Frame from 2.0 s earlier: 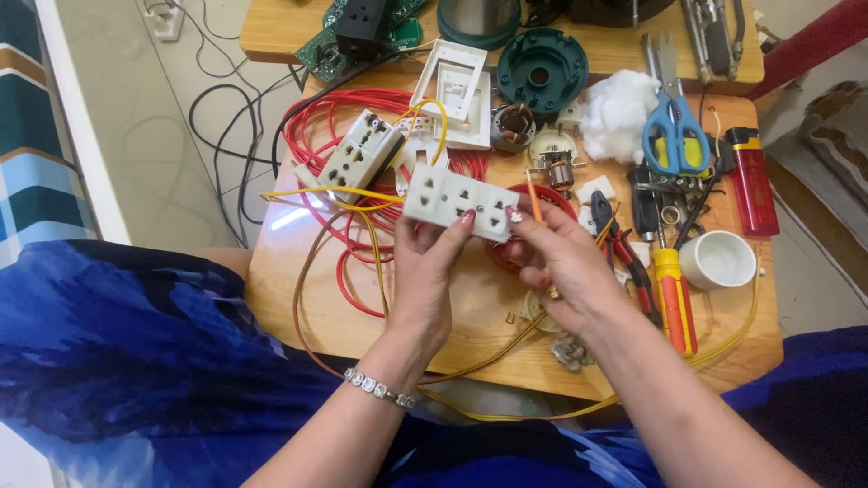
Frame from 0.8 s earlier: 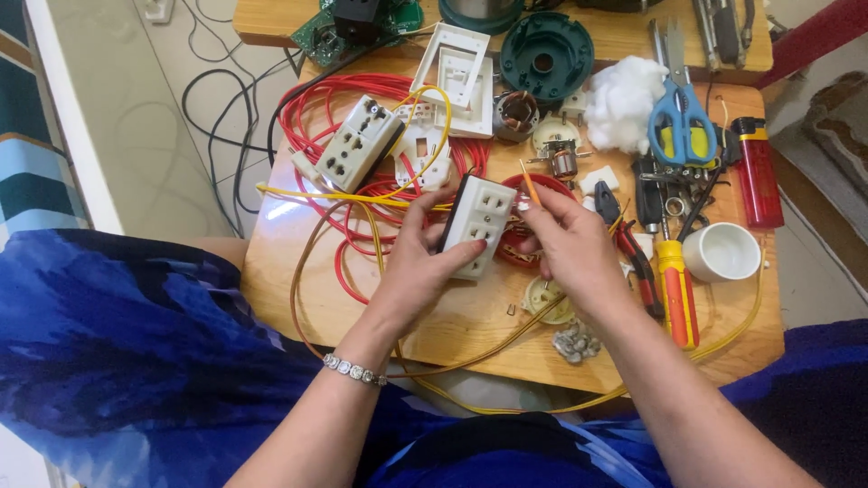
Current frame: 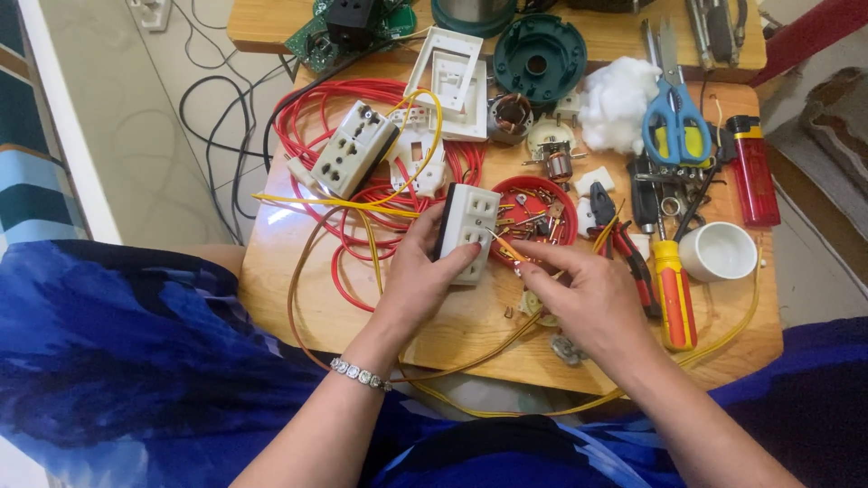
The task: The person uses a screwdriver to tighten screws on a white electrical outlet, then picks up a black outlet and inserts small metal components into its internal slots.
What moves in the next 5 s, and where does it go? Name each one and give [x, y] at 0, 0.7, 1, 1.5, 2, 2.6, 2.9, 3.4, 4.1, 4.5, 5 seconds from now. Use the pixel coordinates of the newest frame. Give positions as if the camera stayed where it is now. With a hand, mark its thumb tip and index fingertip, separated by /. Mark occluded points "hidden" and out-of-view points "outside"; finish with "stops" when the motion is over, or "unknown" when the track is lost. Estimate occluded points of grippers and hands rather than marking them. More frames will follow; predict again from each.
right hand: [527, 275]/[518, 244] [526, 266]/[512, 243] [531, 271]/[519, 248] [524, 268]/[513, 247] [531, 261]/[521, 246] [538, 253]/[522, 249] [534, 268]/[527, 252] [537, 271]/[529, 249] [543, 258]/[534, 257] [544, 267]/[534, 259] [539, 264]/[528, 252]

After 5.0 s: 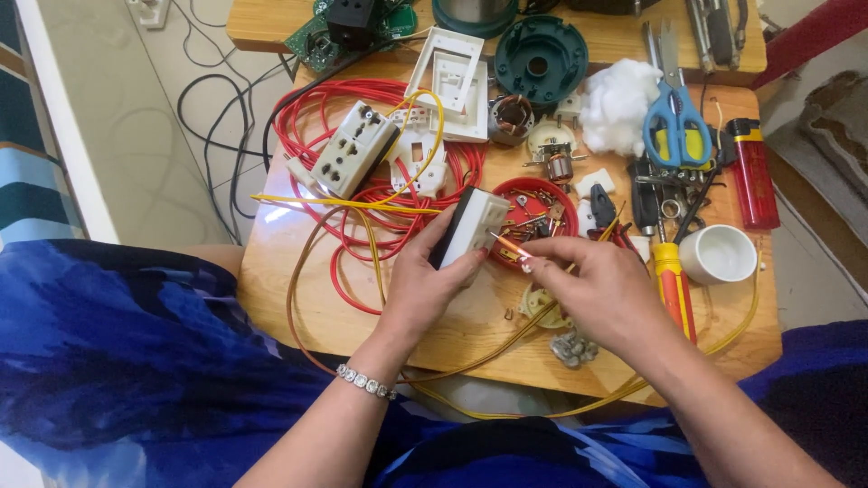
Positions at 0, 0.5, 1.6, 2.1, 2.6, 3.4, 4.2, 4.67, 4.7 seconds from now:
right hand: [541, 266]/[530, 253] [539, 262]/[519, 251] [541, 266]/[521, 246] [534, 286]/[518, 252] [543, 273]/[528, 259] [534, 283]/[526, 257] [537, 269]/[524, 252] [528, 266]/[522, 257] [524, 271]/[518, 255]

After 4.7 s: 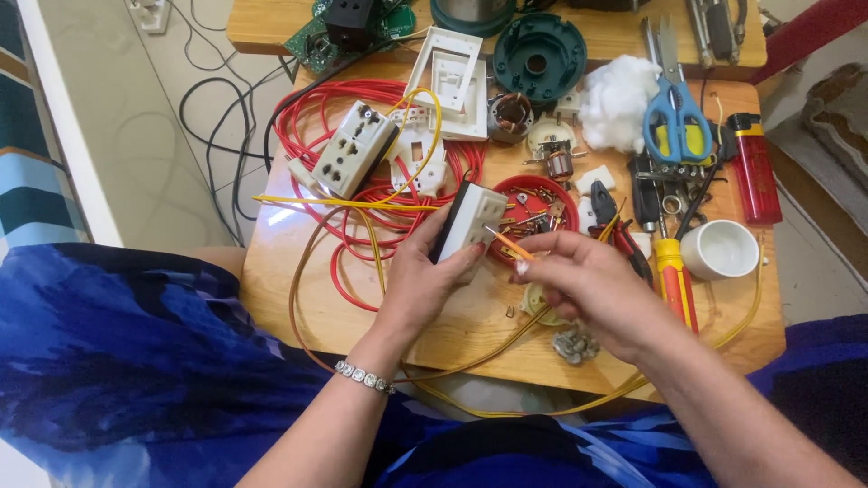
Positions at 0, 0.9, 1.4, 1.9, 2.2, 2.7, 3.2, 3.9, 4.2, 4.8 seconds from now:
right hand: [522, 268]/[516, 253] [541, 265]/[522, 243] [520, 267]/[511, 257] [539, 265]/[520, 236] [543, 262]/[522, 251] [541, 260]/[534, 262] [540, 273]/[524, 254] [541, 256]/[522, 261] [533, 257]/[521, 258] [542, 268]/[517, 265]

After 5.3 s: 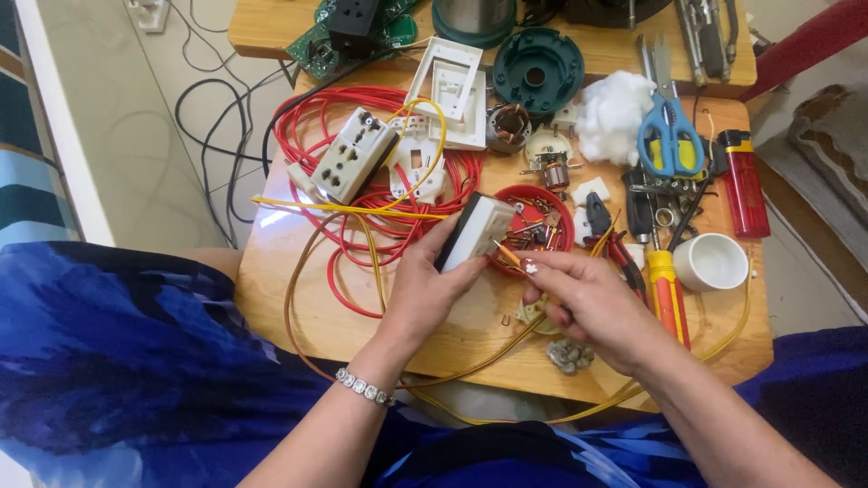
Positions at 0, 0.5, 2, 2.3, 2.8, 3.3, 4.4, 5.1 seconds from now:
white outlet with black base: [475, 236] [475, 229] [482, 223] [477, 209] [480, 198] [474, 204] [477, 209] [476, 217]
thin orange screwdriver: [526, 267] [533, 269] [536, 263] [544, 254] [538, 230] [534, 231] [528, 248] [522, 258]
left hand: [492, 260]/[469, 208] [493, 250]/[467, 200] [494, 242]/[483, 201] [493, 230]/[477, 181] [495, 218]/[469, 172] [488, 224]/[466, 176] [483, 231]/[480, 191] [479, 242]/[483, 204]
right hand: [531, 269]/[512, 256] [528, 253]/[518, 262] [533, 251]/[504, 247] [528, 256]/[500, 240] [542, 242]/[522, 218] [540, 245]/[523, 220] [532, 255]/[524, 239] [529, 268]/[521, 253]

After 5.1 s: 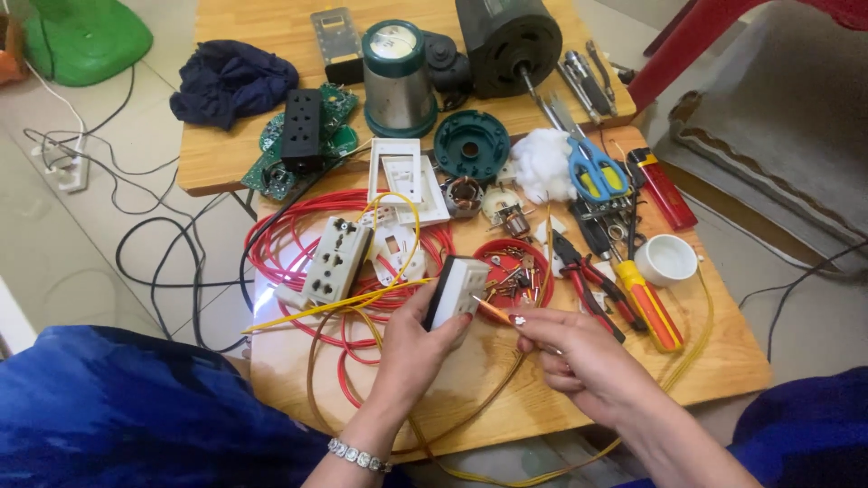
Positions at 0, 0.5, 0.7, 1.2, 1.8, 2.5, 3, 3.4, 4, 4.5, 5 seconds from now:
white outlet with black base: [456, 294] [444, 294] [449, 296] [446, 295] [449, 298] [448, 296] [414, 263] [418, 250] [420, 244] [398, 251] [398, 251]
thin orange screwdriver: [509, 319] [495, 314] [502, 320] [506, 325] [500, 323] [503, 327] [525, 299] [496, 303] [471, 294] [454, 286] [437, 283]
left hand: [467, 317]/[457, 280] [458, 312]/[439, 273] [462, 319]/[452, 282] [462, 316]/[444, 278] [469, 318]/[440, 278] [461, 321]/[450, 282] [406, 260]/[404, 245] [446, 278]/[391, 223] [402, 228]/[379, 209] [332, 175]/[312, 146] [320, 156]/[310, 141]
right hand: [518, 326]/[505, 315] [503, 315]/[487, 301] [508, 314]/[491, 315] [505, 336]/[481, 302] [500, 328]/[488, 310] [512, 318]/[483, 321] [512, 310]/[504, 303] [484, 317]/[473, 302] [444, 325]/[450, 262] [435, 305]/[421, 266] [422, 303]/[410, 257]

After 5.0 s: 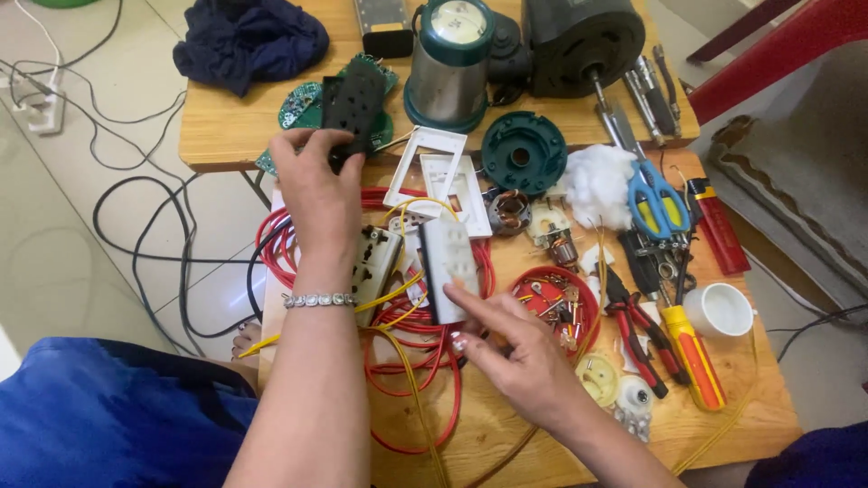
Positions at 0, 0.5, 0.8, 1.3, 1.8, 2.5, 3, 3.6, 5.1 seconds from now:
thin orange screwdriver: [481, 319] [469, 325] [461, 317] [471, 325] [485, 329] [580, 338] hidden hidden hidden
black outlet base: [347, 119] [357, 131] [359, 124] [356, 122] [394, 144] [520, 327] [546, 340] [516, 342] [525, 328]
black outlet cover: [355, 110] [367, 124] [365, 116] [359, 111] [393, 135] [523, 322] [550, 335] [594, 298] [630, 298]
left hand: [356, 155]/[348, 137] [361, 175]/[349, 125] [356, 172]/[337, 123] [352, 160]/[318, 119] [380, 204]/[341, 146] [497, 390]/[467, 323] [520, 395]/[503, 336] [515, 394]/[495, 318] [527, 393]/[504, 334]
right hand: [464, 341]/[451, 284] [458, 347]/[437, 299] [457, 340]/[434, 305] [458, 340]/[440, 304] [474, 347]/[466, 302] [581, 368]/[591, 321] [590, 337]/[575, 321] [617, 316]/[626, 322] [544, 352]/[545, 337]

